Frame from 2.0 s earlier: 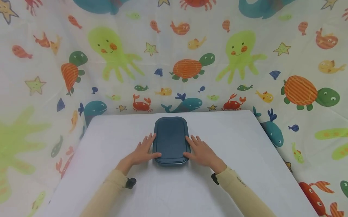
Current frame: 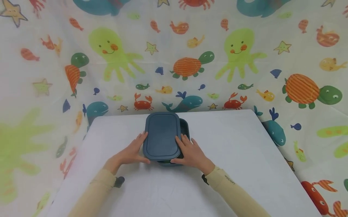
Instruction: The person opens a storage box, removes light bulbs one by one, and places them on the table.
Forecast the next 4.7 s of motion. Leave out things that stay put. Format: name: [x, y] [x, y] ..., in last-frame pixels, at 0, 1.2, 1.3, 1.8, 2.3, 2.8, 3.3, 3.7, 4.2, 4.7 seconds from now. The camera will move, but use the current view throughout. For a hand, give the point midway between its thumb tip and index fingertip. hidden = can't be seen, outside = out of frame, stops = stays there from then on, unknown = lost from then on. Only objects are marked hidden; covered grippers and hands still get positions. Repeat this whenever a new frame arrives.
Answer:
dark blue box lid: [163, 136] [142, 144] [141, 145] [134, 148] [130, 153] [127, 158] [128, 161] [127, 163] [129, 164] [131, 157]
left hand: [145, 147] [124, 157] [123, 158] [115, 162] [112, 168] [109, 173] [109, 176] [108, 178] [113, 172] [125, 165]
right hand: [171, 150] [150, 158] [149, 158] [142, 162] [139, 168] [135, 172] [135, 175] [136, 176] [138, 176] [138, 173]

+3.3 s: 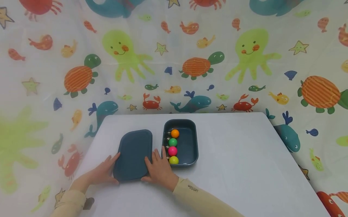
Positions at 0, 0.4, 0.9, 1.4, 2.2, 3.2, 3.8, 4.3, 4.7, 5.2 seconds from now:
orange light bulb: [174, 133] [174, 133] [174, 133] [174, 133] [174, 133] [174, 133] [174, 133] [174, 133] [174, 126] [174, 126]
left hand: [115, 169] [115, 170] [119, 165] [131, 159] [156, 147] [165, 144] stops
right hand: [140, 169] [141, 170] [143, 171] [143, 168] [165, 136] [181, 124] [179, 125] [176, 124] [174, 125] [174, 127]

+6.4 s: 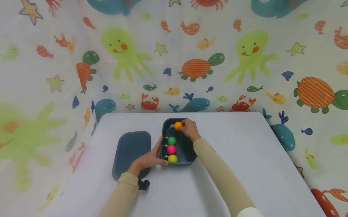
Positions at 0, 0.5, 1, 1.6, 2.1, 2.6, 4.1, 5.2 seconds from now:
orange light bulb: [177, 126] [196, 118] [215, 124] [220, 131] stops
right hand: [176, 127] [195, 118] [214, 124] [219, 131] [219, 130] [221, 128] [183, 122] [172, 131]

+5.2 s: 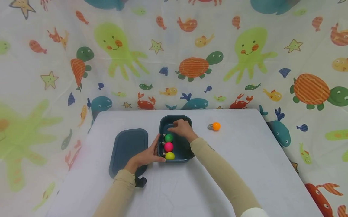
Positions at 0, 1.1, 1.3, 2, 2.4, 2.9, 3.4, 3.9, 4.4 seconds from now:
green light bulb: [169, 138] [169, 137] [169, 137] [169, 138] [169, 136] [173, 132] [180, 127] [189, 124] [202, 126]
right hand: [168, 127] [165, 140] [165, 140] [167, 140] [167, 137] [171, 133] [179, 127] [188, 124] [200, 126]

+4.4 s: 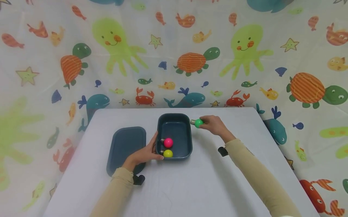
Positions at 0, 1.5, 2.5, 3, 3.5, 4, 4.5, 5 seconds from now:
green light bulb: [198, 123] [216, 131] [217, 133] [217, 133] [216, 134] [221, 140] stops
right hand: [197, 123] [215, 132] [215, 133] [216, 133] [216, 132] [205, 120] [184, 119] [173, 127]

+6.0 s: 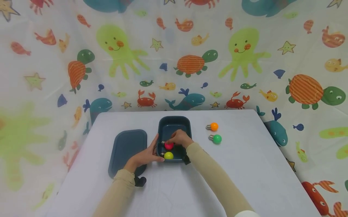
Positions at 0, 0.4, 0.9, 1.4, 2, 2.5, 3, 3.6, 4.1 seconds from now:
pink light bulb: [169, 145] [169, 144] [173, 135] [179, 131] [188, 129] [197, 132] [204, 134] [213, 138] [218, 143]
right hand: [166, 141] [166, 141] [171, 131] [177, 127] [187, 125] [195, 127] [203, 129] [211, 134] [216, 138]

